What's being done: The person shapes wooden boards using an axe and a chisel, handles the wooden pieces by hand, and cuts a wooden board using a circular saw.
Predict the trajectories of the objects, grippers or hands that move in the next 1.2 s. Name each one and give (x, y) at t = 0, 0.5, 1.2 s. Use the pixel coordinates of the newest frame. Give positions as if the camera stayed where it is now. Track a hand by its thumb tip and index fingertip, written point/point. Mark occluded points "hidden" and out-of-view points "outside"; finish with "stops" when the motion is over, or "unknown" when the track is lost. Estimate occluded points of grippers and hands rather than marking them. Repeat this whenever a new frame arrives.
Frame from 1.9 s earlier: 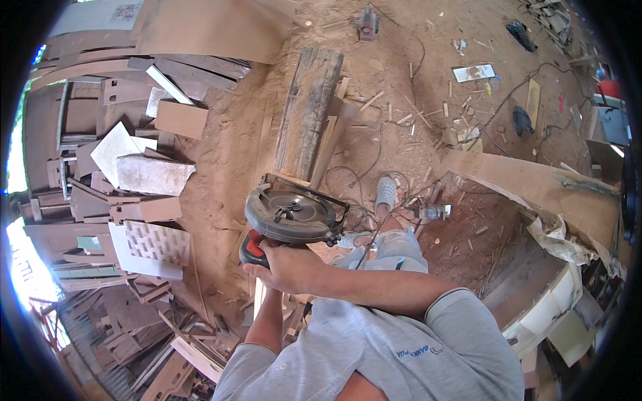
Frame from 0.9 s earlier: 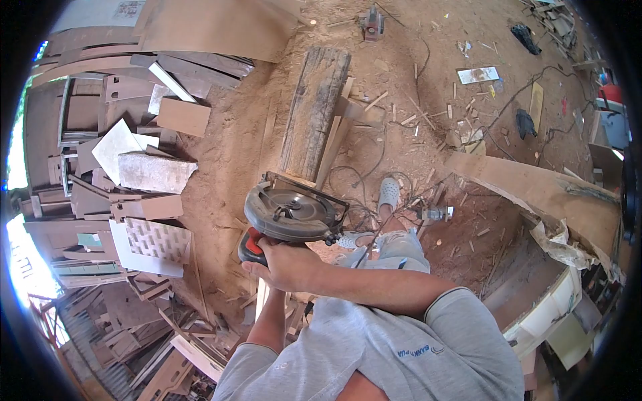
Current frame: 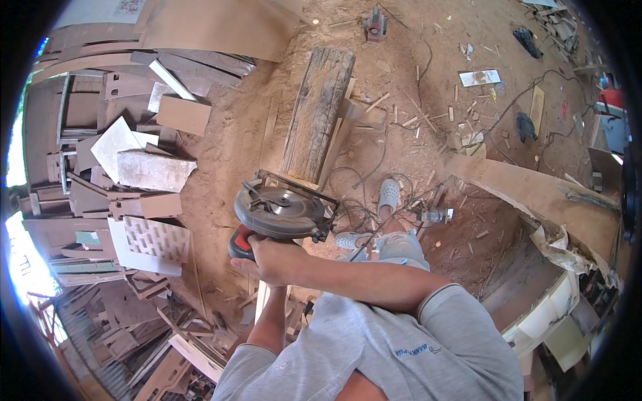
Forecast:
red and grey circular saw: (279, 214) (271, 210) (262, 208)
long pale wooden board: (264, 291) (293, 243) (290, 239)
right hand: (238, 261)/(258, 246) (230, 257)/(249, 245) (222, 251)/(242, 241)

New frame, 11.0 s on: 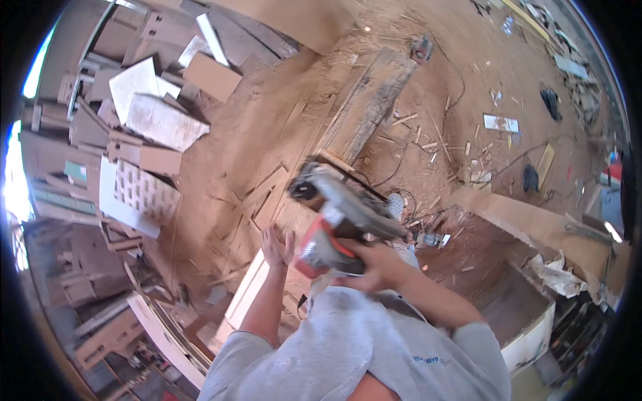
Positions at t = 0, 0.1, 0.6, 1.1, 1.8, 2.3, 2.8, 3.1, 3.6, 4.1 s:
red and grey circular saw: (339, 223) (368, 228) (413, 266) (331, 264) (271, 291) (332, 271) (322, 246) (308, 228) (327, 218) (325, 213)
long pale wooden board: (284, 229) (285, 230) (278, 248) (256, 283) (164, 333) (243, 278) (256, 257) (266, 249) (254, 276) (256, 276)
left hand: (291, 232)/(274, 223) (291, 232)/(274, 222) (254, 282)/(242, 293) (237, 281)/(255, 304) (186, 329)/(165, 344) (258, 277)/(237, 251) (278, 243)/(250, 225) (282, 232)/(263, 227) (265, 230)/(285, 222) (259, 234)/(282, 221)
right hand: (336, 286)/(338, 241) (362, 292)/(369, 243) (396, 301)/(412, 271) (336, 296)/(339, 269) (290, 315)/(289, 295) (335, 299)/(342, 275) (318, 278)/(330, 248) (288, 261)/(302, 246) (279, 253)/(296, 240) (277, 249)/(294, 240)

